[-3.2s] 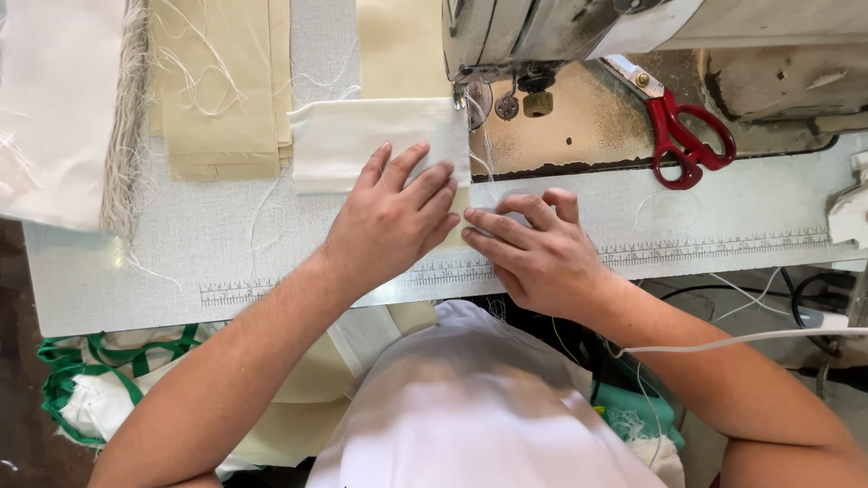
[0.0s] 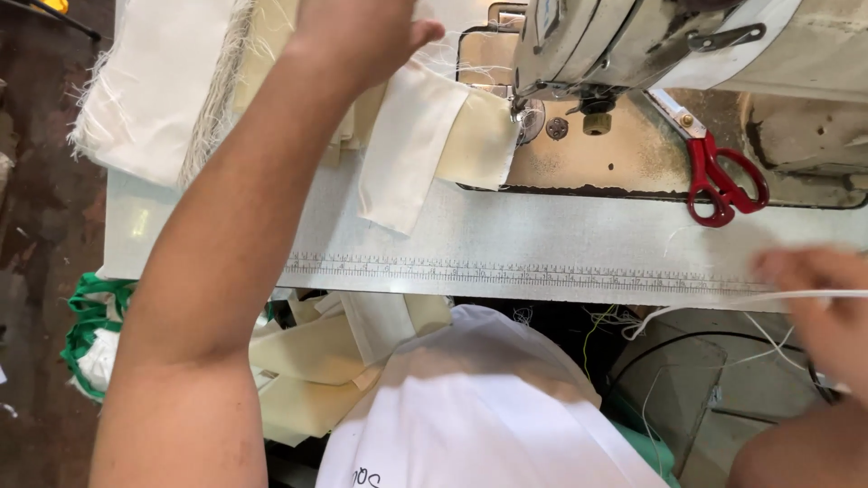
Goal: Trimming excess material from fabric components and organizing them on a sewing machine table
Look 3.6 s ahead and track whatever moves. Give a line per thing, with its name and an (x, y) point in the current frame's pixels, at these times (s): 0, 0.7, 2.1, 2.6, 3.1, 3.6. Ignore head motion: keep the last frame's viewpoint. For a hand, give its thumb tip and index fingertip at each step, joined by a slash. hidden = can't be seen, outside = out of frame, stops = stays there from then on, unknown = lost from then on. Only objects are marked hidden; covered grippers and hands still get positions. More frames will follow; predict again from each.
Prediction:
red-handled scissors: (703, 146) (673, 212) (674, 177) (669, 172) stops
beige fabric panel with white cross band: (418, 122) (421, 129) (419, 141) (412, 153) (410, 141) (413, 140)
left hand: (440, 29)/(396, 30) (434, 22)/(425, 40) (360, 102)/(366, 48) (484, 135)/(499, 116) (486, 190)/(479, 175) (499, 163)/(496, 141)
right hand: (768, 280)/(739, 251) (678, 245)/(675, 260) (651, 230)/(691, 229) (538, 186)/(524, 170) (526, 199)/(509, 187) (526, 207)/(511, 196)

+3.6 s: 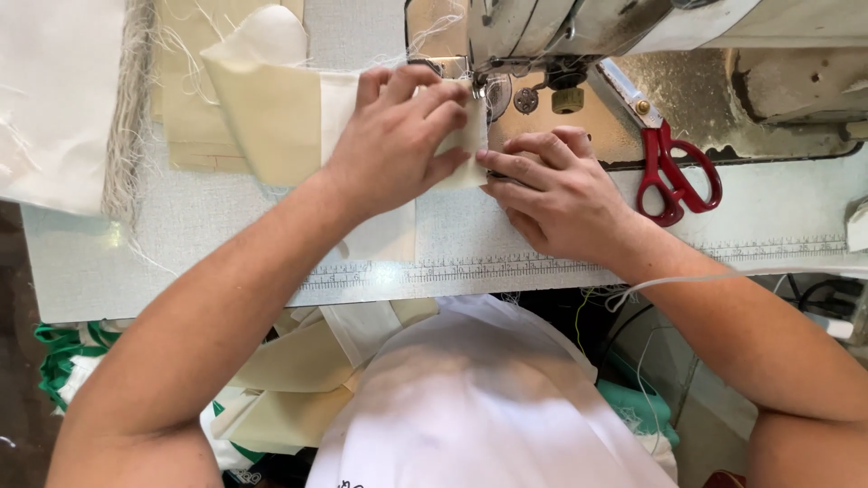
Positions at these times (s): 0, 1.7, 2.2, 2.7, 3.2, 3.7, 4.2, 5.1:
beige fabric panel with white cross band: (364, 133) (359, 55) (357, 65) (393, 173) (457, 212) (450, 215) (444, 209) (440, 209)
left hand: (466, 148)/(460, 123) (459, 74)/(466, 13) (457, 79)/(467, 13) (396, 164)/(362, 122) (434, 210)/(407, 141) (485, 175)/(482, 119) (487, 148)/(487, 153) (435, 140)/(399, 152)

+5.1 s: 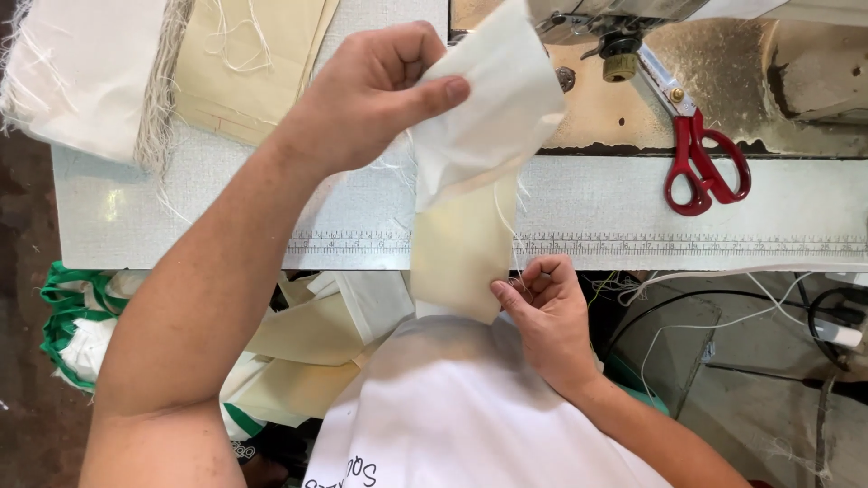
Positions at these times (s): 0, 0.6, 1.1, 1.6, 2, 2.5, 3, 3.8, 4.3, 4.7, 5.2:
beige fabric panel with white cross band: (468, 176) (465, 169) (467, 163) (469, 159) (471, 158) (471, 161) (467, 159) (468, 158) (475, 125) (468, 127) (466, 124)
left hand: (474, 99)/(437, 109) (476, 165)/(472, 107) (462, 194)/(458, 174) (480, 198)/(479, 161) (494, 223)/(488, 168) (479, 208)/(492, 153) (498, 203)/(489, 156) (492, 190)/(506, 132) (502, 146)/(501, 92) (499, 155)/(495, 133) (499, 151)/(494, 143)
right hand: (499, 286)/(527, 280) (554, 268)/(549, 252) (494, 190)/(497, 165) (485, 244)/(483, 231) (491, 243)/(489, 232) (492, 246)/(488, 232) (493, 241)/(489, 230) (501, 175)/(509, 133) (510, 137)/(523, 92) (499, 294)/(501, 301) (479, 283)/(480, 282)

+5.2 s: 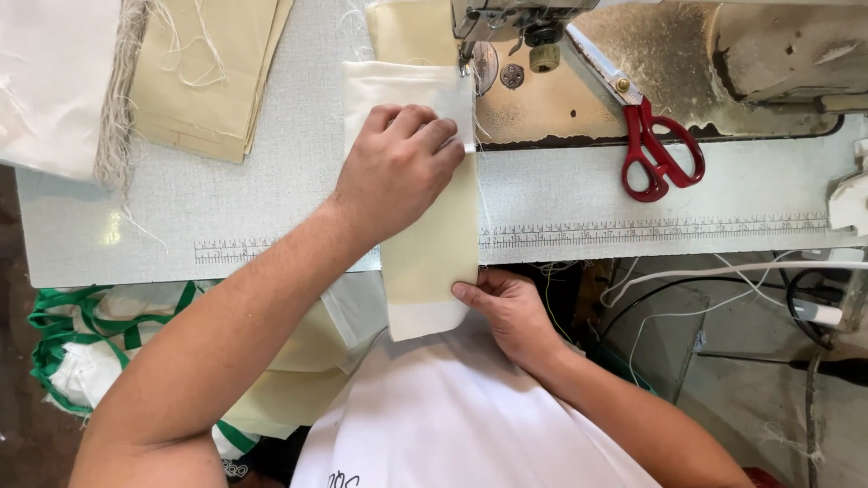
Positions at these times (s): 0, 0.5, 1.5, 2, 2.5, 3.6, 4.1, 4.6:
red-handled scissors: (637, 111) (637, 111) (637, 111) (637, 111) (637, 111) (534, 245) (685, 110) (680, 103)
beige fabric panel with white cross band: (423, 129) (424, 125) (418, 20) (418, 7) (347, 70) (298, 213) (267, 315) (259, 230)
left hand: (456, 153)/(453, 146) (475, 198)/(457, 155) (470, 101)/(457, 15) (475, 106)/(461, 6) (429, 151)/(399, 36) (390, 267)/(358, 175) (297, 288)/(330, 248) (353, 217)/(334, 189)
right hand: (448, 285)/(451, 284) (620, 306)/(626, 267) unknown

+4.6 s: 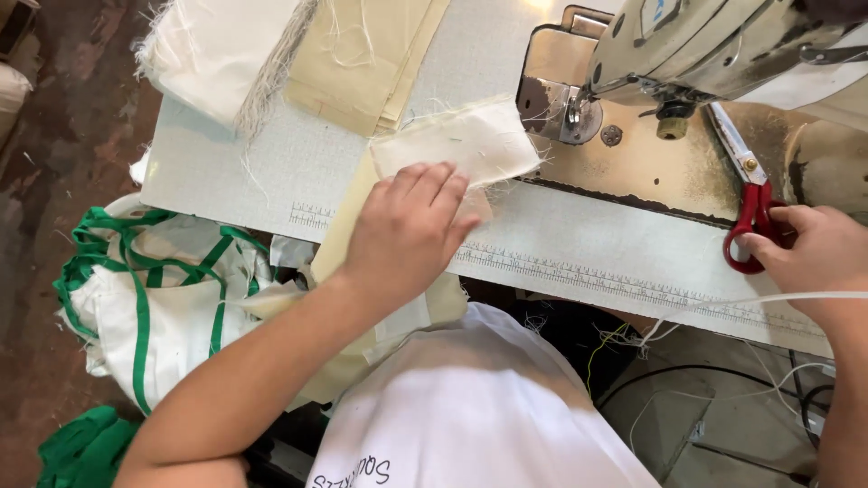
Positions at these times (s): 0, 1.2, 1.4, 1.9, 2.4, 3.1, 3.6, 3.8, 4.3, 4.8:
beige fabric panel with white cross band: (420, 183) (364, 283) (360, 296) (347, 323) (333, 326) (339, 299) stops
white fabric strip: (224, 47) (224, 47) (224, 47) (224, 47) (224, 47) (224, 47) (248, 10) (380, 123) (515, 169) (538, 146)
plain beige fabric strip: (364, 52) (364, 52) (364, 52) (364, 52) (364, 52) (364, 52) (364, 52) (364, 52) (364, 52) (387, 24)
left hand: (457, 203)/(448, 175) (434, 336)/(406, 320) (399, 321)/(386, 281) (381, 325)/(375, 286) (372, 317)/(363, 283) (278, 138)/(273, 130) (248, 34)/(245, 30) (340, 190)/(330, 213) (440, 28)/(435, 10) (379, 58)/(371, 57)
right hand: (748, 234)/(769, 218) (596, 126)/(588, 126) (624, 125)/(637, 125) (512, 319)/(506, 309) (501, 338)/(492, 310) (568, 215)/(559, 209) (580, 198)/(572, 189) (514, 259)/(504, 169) (521, 215)/(541, 149) (498, 214)/(525, 147)

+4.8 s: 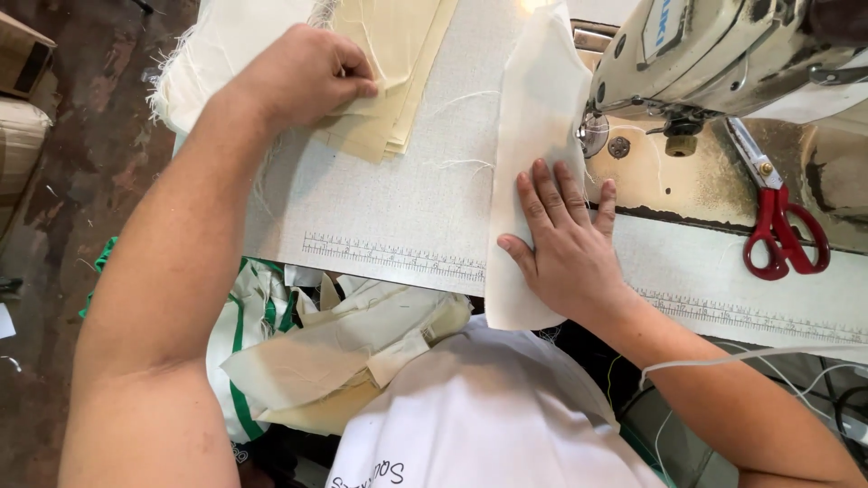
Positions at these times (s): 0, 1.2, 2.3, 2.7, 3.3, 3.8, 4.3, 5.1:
white fabric strip: (538, 169) (557, 143) (560, 157) (541, 155) (588, 249) (615, 256) (645, 268) (636, 245)
plain beige fabric strip: (382, 61) (505, 135) (510, 161) (404, 211) (433, 209) (470, 219) (474, 223) (494, 243)
left hand: (377, 99)/(368, 98) (507, 29)/(507, 38) unknown
right hand: (501, 242)/(525, 175) (553, 264)/(530, 240) (540, 296)/(536, 290) (589, 138)/(609, 121) (655, 126)/(673, 114) (606, 253)/(618, 230) (631, 238)/(645, 226) (603, 286)/(601, 259)

